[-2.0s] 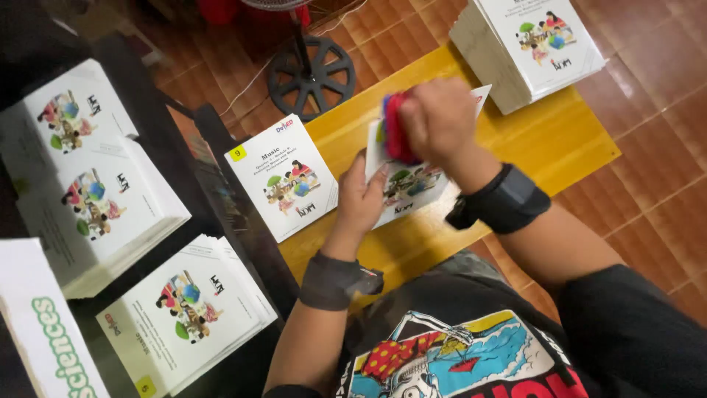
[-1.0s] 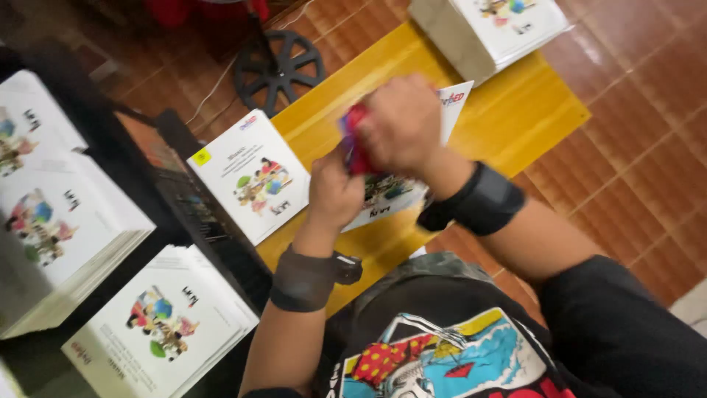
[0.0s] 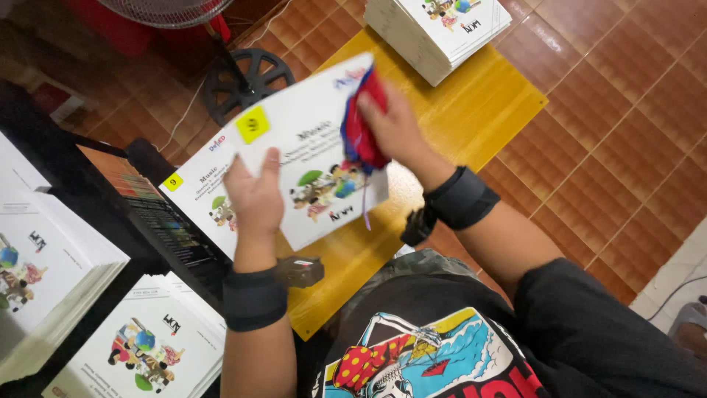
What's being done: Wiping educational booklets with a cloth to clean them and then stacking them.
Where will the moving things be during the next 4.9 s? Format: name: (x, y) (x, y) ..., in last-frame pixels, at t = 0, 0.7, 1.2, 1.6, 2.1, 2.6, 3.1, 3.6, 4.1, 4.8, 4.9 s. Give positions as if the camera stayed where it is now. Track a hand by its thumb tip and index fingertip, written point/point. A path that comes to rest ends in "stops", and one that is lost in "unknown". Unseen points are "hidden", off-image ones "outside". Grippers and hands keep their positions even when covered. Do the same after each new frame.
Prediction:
red cloth with blue trim: (363, 122) (399, 81) (366, 121) (375, 156) (365, 169) (312, 183) (306, 190) (275, 148) (317, 156) (365, 173) (360, 180)
white Music 9 booklet: (315, 155) (338, 137) (315, 146) (292, 124) (263, 132) (236, 158) (241, 127) (287, 130) (293, 130) (276, 140) (271, 137)
left hand: (274, 150)/(269, 137) (317, 156)/(309, 143) (289, 160)/(279, 149) (268, 145)/(258, 135) (240, 153)/(229, 142) (248, 157)/(217, 146) (243, 167)/(225, 133) (231, 169)/(262, 127) (246, 159)/(264, 134) (262, 156)/(259, 141) (259, 156)/(253, 142)
right hand: (359, 101)/(358, 90) (395, 63)/(400, 37) (361, 104)/(357, 90) (365, 143)/(361, 127) (353, 161)/(348, 147) (324, 188)/(315, 172) (307, 177)/(300, 155) (261, 171)/(260, 109) (303, 180)/(287, 143) (351, 174)/(355, 153) (347, 156)/(350, 146)

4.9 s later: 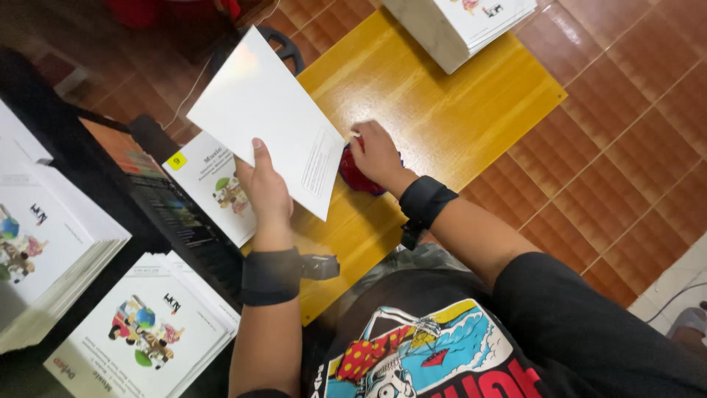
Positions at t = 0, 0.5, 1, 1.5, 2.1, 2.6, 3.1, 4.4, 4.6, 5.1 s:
red cloth with blue trim: (362, 168) (387, 147) stops
white Music 9 booklet: (271, 122) (281, 107) (301, 95) (363, 92) (436, 46) (456, 33) (471, 28) (460, 16) (458, 25) (460, 26)
left hand: (257, 141)/(252, 126) (300, 142)/(285, 121) (318, 144)/(302, 127) (373, 135)/(367, 120) (435, 92)/(434, 79) (453, 79)/(450, 69) (461, 71)/(457, 57) (322, 55)/(320, 46) (316, 57)/(316, 49) (307, 56)/(307, 48)
right hand: (350, 143)/(352, 132) (307, 180)/(298, 125) (319, 156)/(307, 108) (371, 121)/(356, 84) (442, 73)/(429, 39) (464, 62)/(451, 28) (481, 47)/(461, 21) (614, 12)/outside (614, 16)/outside (621, 16)/outside

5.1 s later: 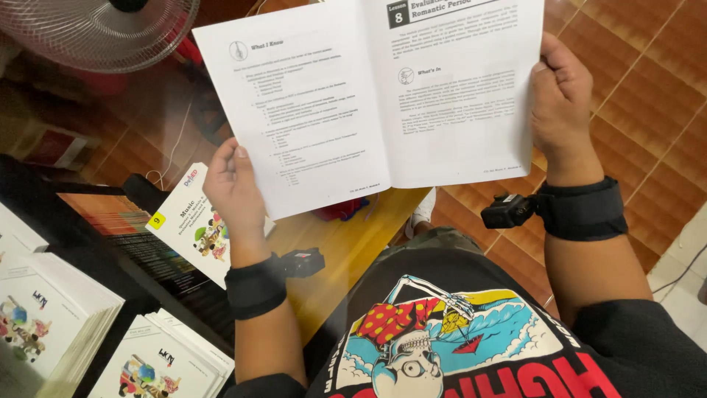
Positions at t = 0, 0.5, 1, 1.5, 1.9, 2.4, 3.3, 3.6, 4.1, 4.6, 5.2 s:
red cloth with blue trim: (340, 209) (340, 209) (340, 209) (340, 209) (340, 209) (340, 209) (340, 209) (340, 209) (340, 209) (340, 209) (338, 289)
white Music 9 booklet: (376, 97) (375, 97) (383, 131) (385, 145) (395, 97) (383, 105) (389, 57) (394, 59) (404, 89) stops
white Music 9 booklet: (199, 224) (199, 224) (199, 224) (199, 224) (199, 224) (199, 224) (199, 224) (199, 224) (199, 224) (199, 224) (237, 305)
left hand: (240, 149)/(241, 138) (241, 154)/(242, 143) (319, 176)/(320, 169) (379, 185)/(375, 173) (404, 164)/(396, 151) (370, 160)/(327, 139) (392, 109)/(358, 92) (395, 106)/(364, 91) (307, 241)/(291, 241) (265, 330)/(237, 361) (276, 325)/(253, 350)
right hand: (537, 62)/(516, 33) (533, 65)/(513, 36) (460, 112)/(442, 87) (407, 168)/(386, 141) (422, 199)/(403, 136) (460, 107)/(449, 64) (427, 39)/(420, 19) (429, 41)/(424, 23) (421, 79)/(415, 50) (352, 263)/(341, 262) (366, 276)/(337, 275)

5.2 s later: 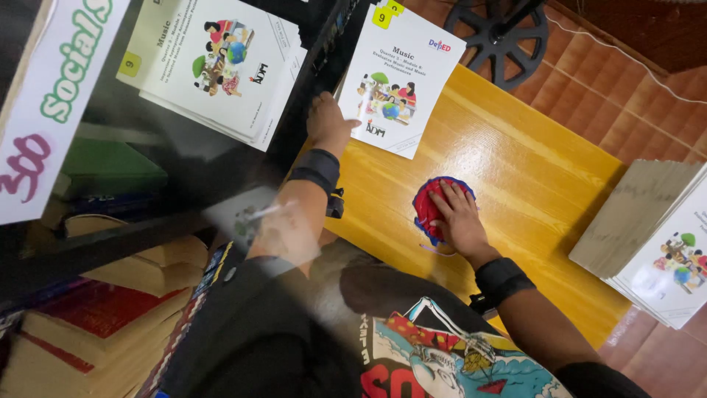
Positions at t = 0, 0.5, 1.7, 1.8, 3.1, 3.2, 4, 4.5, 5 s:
red cloth with blue trim: (442, 208) (458, 199) (444, 147) (464, 130) (470, 141) (440, 141) (482, 133) (488, 131) (521, 130)
white Music 9 booklet: (400, 81) (399, 122) (479, 189) (480, 189) (455, 192) (454, 194) (480, 199) (442, 244) (443, 252)
left hand: (359, 124)/(327, 100) (364, 154)/(365, 119) (362, 158)/(428, 130) (371, 169)/(435, 134) (334, 189)/(418, 149) (339, 174)/(412, 142) (405, 209)/(430, 170) (385, 195)/(400, 173) (374, 187)/(384, 161)
right hand: (432, 223)/(430, 192) (453, 215)/(455, 201) (397, 204)/(412, 153) (416, 180)/(462, 112) (422, 185)/(456, 123) (393, 201)/(425, 136) (427, 190)/(479, 130) (460, 164)/(505, 140) (482, 181)/(531, 137)

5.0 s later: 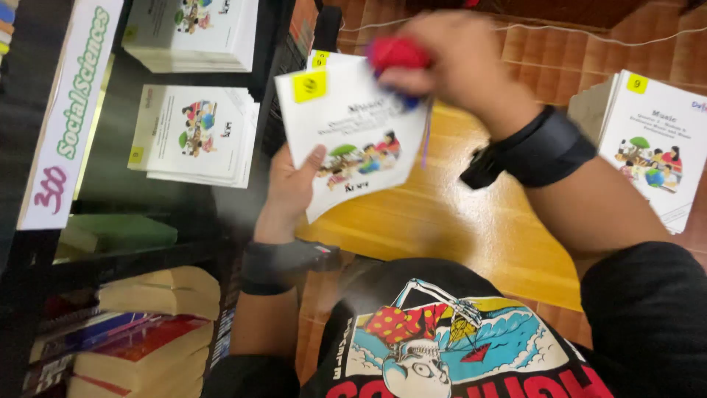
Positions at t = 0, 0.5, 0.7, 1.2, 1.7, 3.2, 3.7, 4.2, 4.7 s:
red cloth with blue trim: (398, 64) (405, 129) (419, 85) (412, 135) (415, 143) (376, 46) (372, 50) (382, 54) (388, 50)
white Music 9 booklet: (353, 135) (319, 97) (357, 117) (326, 100) (323, 93) (356, 87) (359, 93) (377, 99) (373, 95)
left hand: (324, 150)/(327, 132) (294, 125)/(288, 104) (320, 136)/(321, 121) (297, 123)/(294, 105) (284, 115)/(292, 93) (301, 121)/(353, 88) (314, 128)/(364, 94) (323, 130)/(374, 97) (325, 132)/(374, 107)
right hand: (381, 101)/(395, 58) (395, 119)/(391, 107) (413, 76)/(411, 71) (401, 134)/(396, 127) (402, 141)/(396, 131) (378, 49)/outside (355, 93)/(362, 17) (362, 99)/(366, 23) (370, 90)/(382, 26)

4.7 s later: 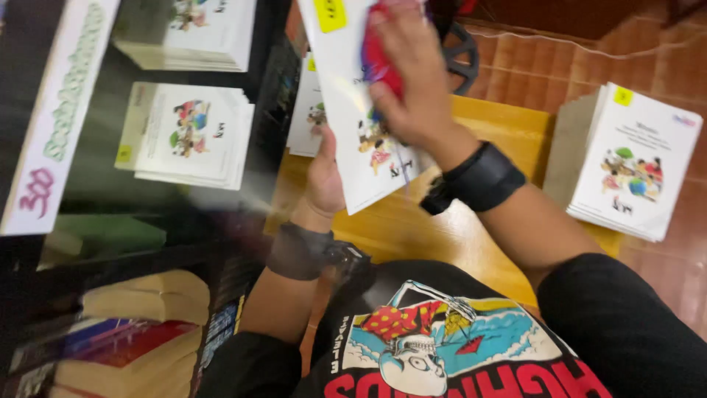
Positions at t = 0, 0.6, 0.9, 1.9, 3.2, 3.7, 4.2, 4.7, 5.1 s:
red cloth with blue trim: (387, 53) (346, 108) (382, 93) (467, 50) (417, 125) (336, 149) (344, 140) (348, 84) (358, 115)
white Music 9 booklet: (370, 97) (364, 95) (360, 102) (349, 126) (319, 105) (324, 108) (329, 120) (365, 134) (369, 146)
left hand: (322, 132)/(371, 110) (306, 129)/(348, 101) (310, 143)/(353, 123) (314, 145)/(314, 130) (290, 123)/(302, 83) (243, 121)/(302, 78) (256, 136)/(310, 97) (324, 157)/(337, 124) (338, 156)/(342, 144)
right hand: (368, 92)/(382, 29) (331, 160)/(328, 103) (361, 128)/(368, 69) (430, 58)/(453, 49) (421, 120)/(403, 119) (336, 196)/(315, 155) (342, 184)/(322, 146) (334, 145)/(330, 90) (334, 130)/(361, 97)

